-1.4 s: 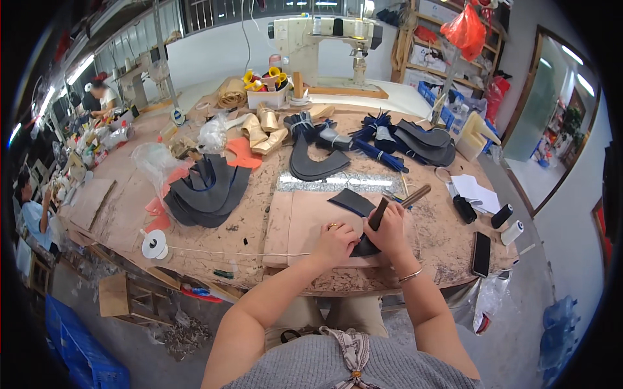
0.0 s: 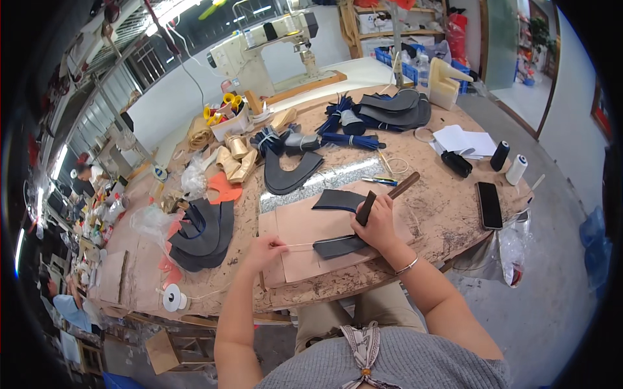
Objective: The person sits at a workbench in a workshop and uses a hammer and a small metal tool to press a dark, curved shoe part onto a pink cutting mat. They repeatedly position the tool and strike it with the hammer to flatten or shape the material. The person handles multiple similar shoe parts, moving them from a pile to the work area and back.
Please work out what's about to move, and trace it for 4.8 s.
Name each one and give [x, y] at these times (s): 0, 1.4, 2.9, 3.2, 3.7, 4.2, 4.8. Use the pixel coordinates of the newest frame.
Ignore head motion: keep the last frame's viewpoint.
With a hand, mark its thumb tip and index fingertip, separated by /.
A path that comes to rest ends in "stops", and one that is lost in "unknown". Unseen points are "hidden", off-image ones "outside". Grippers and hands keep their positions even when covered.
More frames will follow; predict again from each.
hammer with wooden handle: [386, 197] [376, 200] [383, 187] [382, 189] [371, 198] [358, 210] [346, 208]
dark curved shoe part with blue edge: [352, 203] [341, 207] [345, 204] [344, 206] [339, 205] [342, 205] [333, 205]
thin white cord: [265, 257] [254, 268] [254, 277] [250, 279] stops
left hand: [287, 249]/[284, 244] [347, 242]/[346, 241] [346, 247]/[345, 244] [344, 249]/[344, 245] [338, 255]/[339, 251] [332, 262]/[336, 255] [322, 265]/[321, 261]
right hand: [353, 216]/[361, 209] [353, 219]/[357, 217] [358, 209]/[362, 207] [354, 214]/[359, 211] [350, 219]/[353, 217] [341, 229]/[346, 228] [328, 238]/[332, 234]

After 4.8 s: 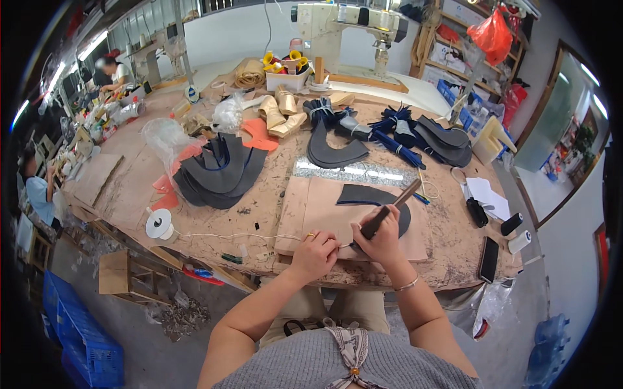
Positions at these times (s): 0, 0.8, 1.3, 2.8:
hammer with wooden handle: [392, 206] [458, 223] stops
dark curved shoe part with blue edge: [387, 198] [404, 214] stops
right hand: [357, 226]/[365, 225] [428, 208]/[438, 204] [401, 192]/[405, 190] [349, 229]/[354, 227]

